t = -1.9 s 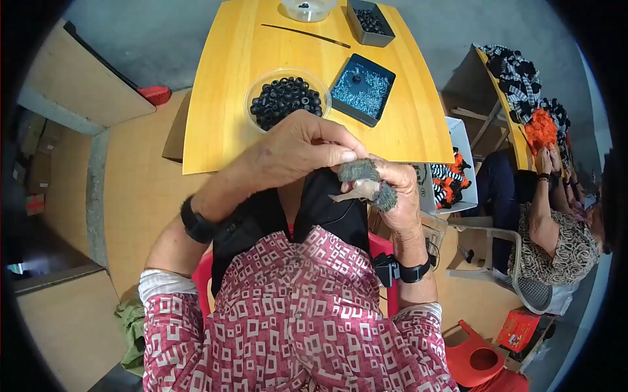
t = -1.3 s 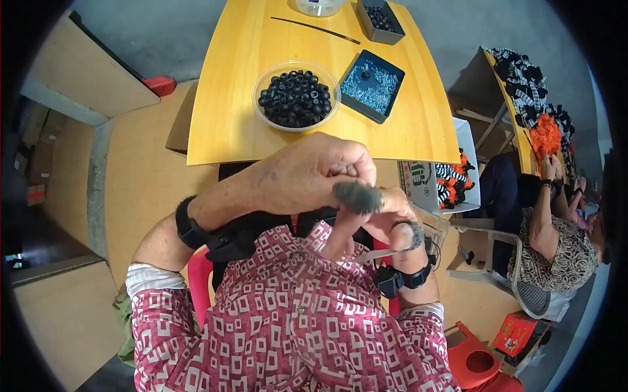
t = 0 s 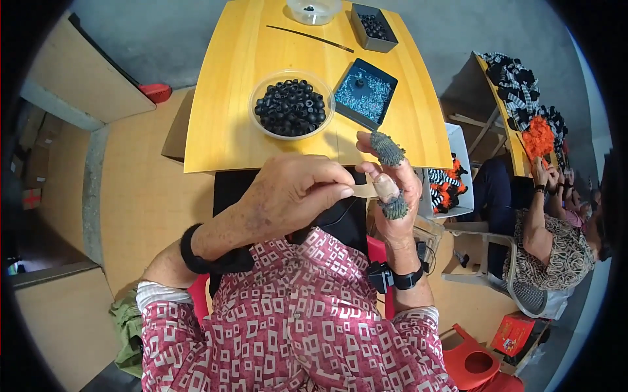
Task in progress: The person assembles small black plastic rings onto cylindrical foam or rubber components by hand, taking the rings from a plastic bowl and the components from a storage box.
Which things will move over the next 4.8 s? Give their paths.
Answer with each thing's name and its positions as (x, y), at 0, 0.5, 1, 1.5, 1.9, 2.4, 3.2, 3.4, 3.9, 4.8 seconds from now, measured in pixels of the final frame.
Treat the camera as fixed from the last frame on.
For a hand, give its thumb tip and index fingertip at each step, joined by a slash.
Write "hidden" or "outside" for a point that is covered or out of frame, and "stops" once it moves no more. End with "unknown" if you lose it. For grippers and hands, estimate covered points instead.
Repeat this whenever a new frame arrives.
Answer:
left hand: (341, 191)/(344, 186) (333, 172)/(341, 160) (337, 177)/(343, 159) (338, 180)/(348, 149) (339, 175)/(350, 135) (344, 173)/(361, 137) (346, 167)/(368, 143) (346, 173)/(369, 154) (351, 201)/(361, 195) (365, 197)/(373, 182)
right hand: (375, 175)/(376, 136) (361, 182)/(375, 133) (331, 192)/(364, 134) (324, 197)/(367, 129) (327, 194)/(372, 132) (333, 184)/(368, 137) (337, 179)/(368, 139) (341, 175)/(367, 137) (362, 178)/(399, 135) (356, 178)/(404, 133)

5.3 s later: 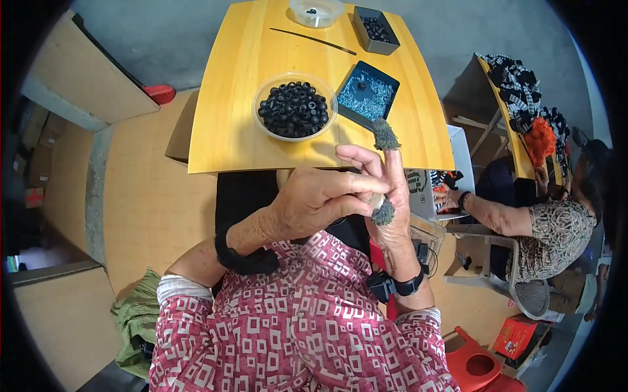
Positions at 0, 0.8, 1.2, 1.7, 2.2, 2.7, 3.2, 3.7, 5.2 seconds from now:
left hand: (369, 210)/(381, 187) (370, 196)/(389, 179) (348, 131)/(351, 103) (359, 140)/(367, 135) (379, 193)/(383, 181) (367, 207)/(376, 189) (355, 239)/(366, 226) (349, 234)/(368, 221) (323, 180)/(338, 159)
right hand: (377, 169)/(372, 132) (354, 185)/(390, 133) (382, 190)/(370, 132) (402, 168)/(347, 140) (385, 178)/(366, 136) (378, 190)/(344, 156) (361, 211)/(321, 161) (385, 202)/(317, 166) (378, 86)/(378, 71)

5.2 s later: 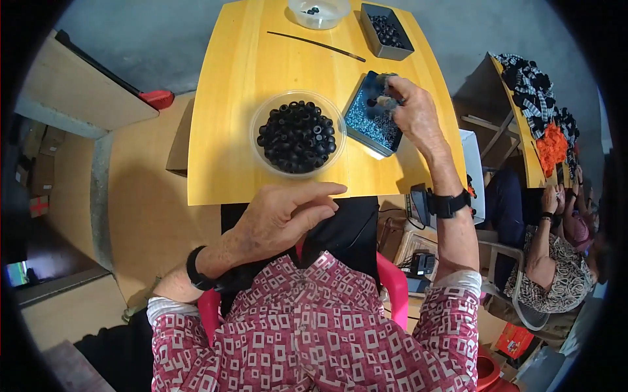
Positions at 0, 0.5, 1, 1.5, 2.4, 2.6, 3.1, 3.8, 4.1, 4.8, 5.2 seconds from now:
black plastic cap piece: (372, 102) (349, 139) (325, 178) (302, 214) (309, 219) (309, 218) (309, 218) (320, 198) (333, 175) (347, 189) (351, 199)
small metal pin: hidden hidden hidden hidden hidden hidden hidden hidden hidden (357, 195) (356, 209)
left hand: (325, 212)/(340, 190) (324, 213)/(337, 192) (305, 199)/(318, 189) (291, 214)/(302, 206) (303, 219)/(314, 209) unknown
right hand: (386, 99)/(386, 82) (383, 108)/(378, 96) (340, 216)/(336, 212) (395, 95)/(394, 88) (394, 120)/(388, 110) (395, 112)/(383, 98) (392, 108)/(380, 96) (386, 104)/(386, 95) (395, 116)/(395, 104) (366, 208)/(369, 188) (363, 225)/(367, 208)

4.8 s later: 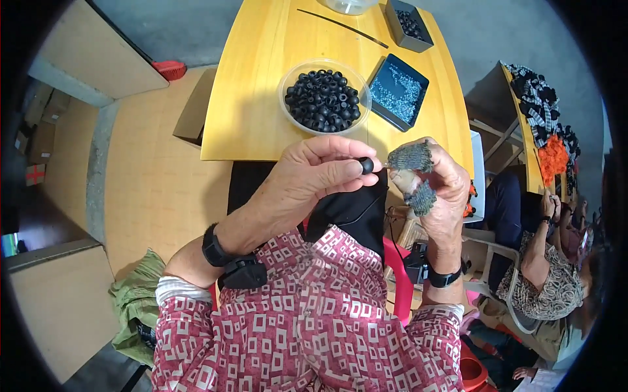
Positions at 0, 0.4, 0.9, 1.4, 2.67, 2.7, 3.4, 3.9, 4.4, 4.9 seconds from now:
black plastic cap piece: (366, 166) (370, 178) (367, 176) (363, 174) (353, 161) (353, 161) (352, 161) (353, 163) (353, 171) (353, 174)
small metal pin: (385, 166) (382, 180) hidden hidden hidden hidden hidden hidden hidden hidden
left hand: (356, 163)/(366, 150) (360, 182)/(366, 164) (356, 179)/(362, 160) (351, 176)/(356, 156) (340, 162)/(348, 156) (340, 162)/(348, 155) (340, 162)/(348, 156) (342, 167)/(351, 154) (344, 175)/(352, 161) (344, 179)/(351, 166)
right hand: (392, 179)/(397, 159) (387, 197)/(393, 179) (387, 195)/(392, 174) (376, 195)/(382, 179) (362, 194)/(365, 186) (361, 194)/(365, 186) (362, 188)/(370, 183) (361, 190)/(367, 180) (362, 194)/(363, 179) (369, 189)/(376, 162)

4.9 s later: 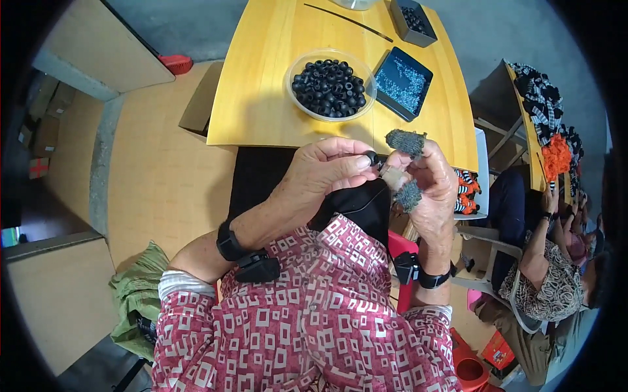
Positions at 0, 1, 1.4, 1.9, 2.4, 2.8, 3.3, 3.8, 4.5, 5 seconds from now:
black plastic cap piece: (370, 158) (360, 164) (352, 159) (349, 161) (349, 170) (351, 169) (351, 164) (348, 158) (344, 153) (359, 163)
left hand: (361, 162)/(368, 150) (347, 166)/(357, 156) (341, 160)/(352, 151) (335, 161)/(345, 151) (336, 169)/(347, 162) (341, 168)/(351, 160) (341, 163)/(350, 157) (336, 159)/(347, 152) (328, 152)/(345, 145) (344, 161)/(359, 154)
right hand: (387, 173)/(394, 145) (378, 188)/(384, 178) (377, 191)/(383, 178) (367, 181)/(373, 169) (375, 91)/(372, 81) (344, 98)/(328, 92) (353, 99)/(339, 91) (350, 94)/(349, 86) (366, 157)/(351, 135) (385, 169)/(368, 149)

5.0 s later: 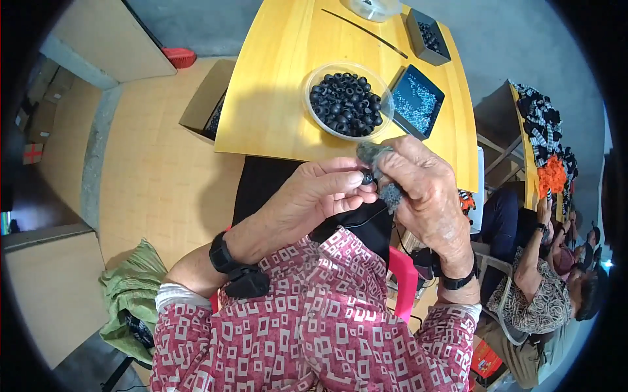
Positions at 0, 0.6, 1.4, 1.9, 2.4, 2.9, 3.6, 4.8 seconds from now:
black plastic cap piece: (367, 177) (373, 187) (376, 194) (377, 194) (378, 196) (376, 194) (377, 194) (371, 188)
left hand: (353, 175)/(368, 168) (361, 185)/(376, 178) (368, 194)/(381, 186) (369, 194)/(380, 183) (368, 198)/(376, 183) (366, 198)/(376, 185) (367, 197)/(376, 184) (365, 193)/(371, 179)
right hand: (392, 185)/(378, 165) (391, 188)/(393, 172) (399, 200)/(402, 182) (399, 204)/(405, 188) (397, 206)/(404, 197) (390, 203)/(402, 198) (394, 204)/(404, 197) (391, 201)/(396, 188)

